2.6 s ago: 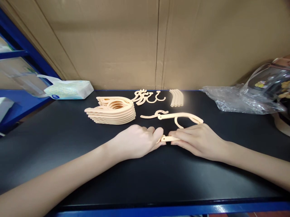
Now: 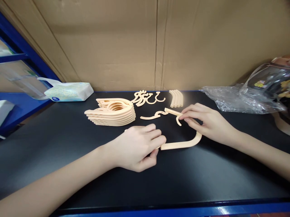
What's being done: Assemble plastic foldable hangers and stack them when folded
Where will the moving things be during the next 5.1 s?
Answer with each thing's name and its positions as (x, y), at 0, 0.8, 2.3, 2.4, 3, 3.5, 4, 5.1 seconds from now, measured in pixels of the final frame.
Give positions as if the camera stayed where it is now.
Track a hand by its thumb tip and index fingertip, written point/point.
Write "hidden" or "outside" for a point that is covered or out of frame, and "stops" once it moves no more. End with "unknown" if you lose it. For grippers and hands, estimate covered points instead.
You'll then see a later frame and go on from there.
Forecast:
U-shaped peach plastic hanger body: (190, 131) (187, 130) (159, 151) (159, 149) (155, 139) (157, 140) (162, 140) (162, 134)
short peach folding hanger arm: (163, 140) (172, 134) (156, 134) (159, 133) (161, 128) hidden hidden hidden
short peach folding hanger arm: (154, 116) (154, 116) (154, 116) (154, 116) (172, 122) (173, 122) (195, 140) (186, 133)
left hand: (155, 149)/(156, 151) (165, 149)/(168, 133) (156, 138)/(162, 129) (156, 136)/(163, 130) (155, 128)/(156, 130) (160, 133)/(159, 132) (167, 147)/(163, 146) (165, 140)/(159, 142)
right hand: (187, 119)/(180, 121) (186, 121)/(178, 121) (176, 141)/(168, 128) (177, 128)/(167, 117) (184, 130)/(176, 131) (188, 125)/(174, 128) (185, 127)/(180, 129) (183, 139)/(185, 135)

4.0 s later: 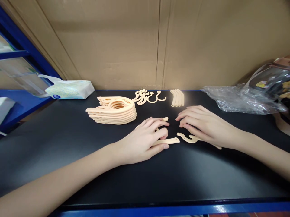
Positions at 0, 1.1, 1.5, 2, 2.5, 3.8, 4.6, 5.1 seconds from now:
U-shaped peach plastic hanger body: (163, 139) (163, 133) (164, 133) (164, 132) (164, 133) (167, 134) (169, 137) (170, 138)
short peach folding hanger arm: (196, 139) (187, 132) (191, 127) (189, 127) (182, 129) (184, 134) (185, 135) (184, 137)
left hand: (168, 146)/(164, 144) (166, 139)/(160, 141) (167, 139)/(160, 141) (168, 137)/(160, 141) (169, 138)/(162, 140) (168, 141)/(163, 145) (169, 144)/(163, 147) (168, 146)/(163, 147)
right hand: (186, 126)/(181, 128) (184, 138)/(186, 134) (184, 130)/(187, 132) (182, 129)/(187, 134) (181, 130)/(184, 140) (180, 137)/(189, 142) (181, 139)/(188, 141) (181, 140)/(189, 138)

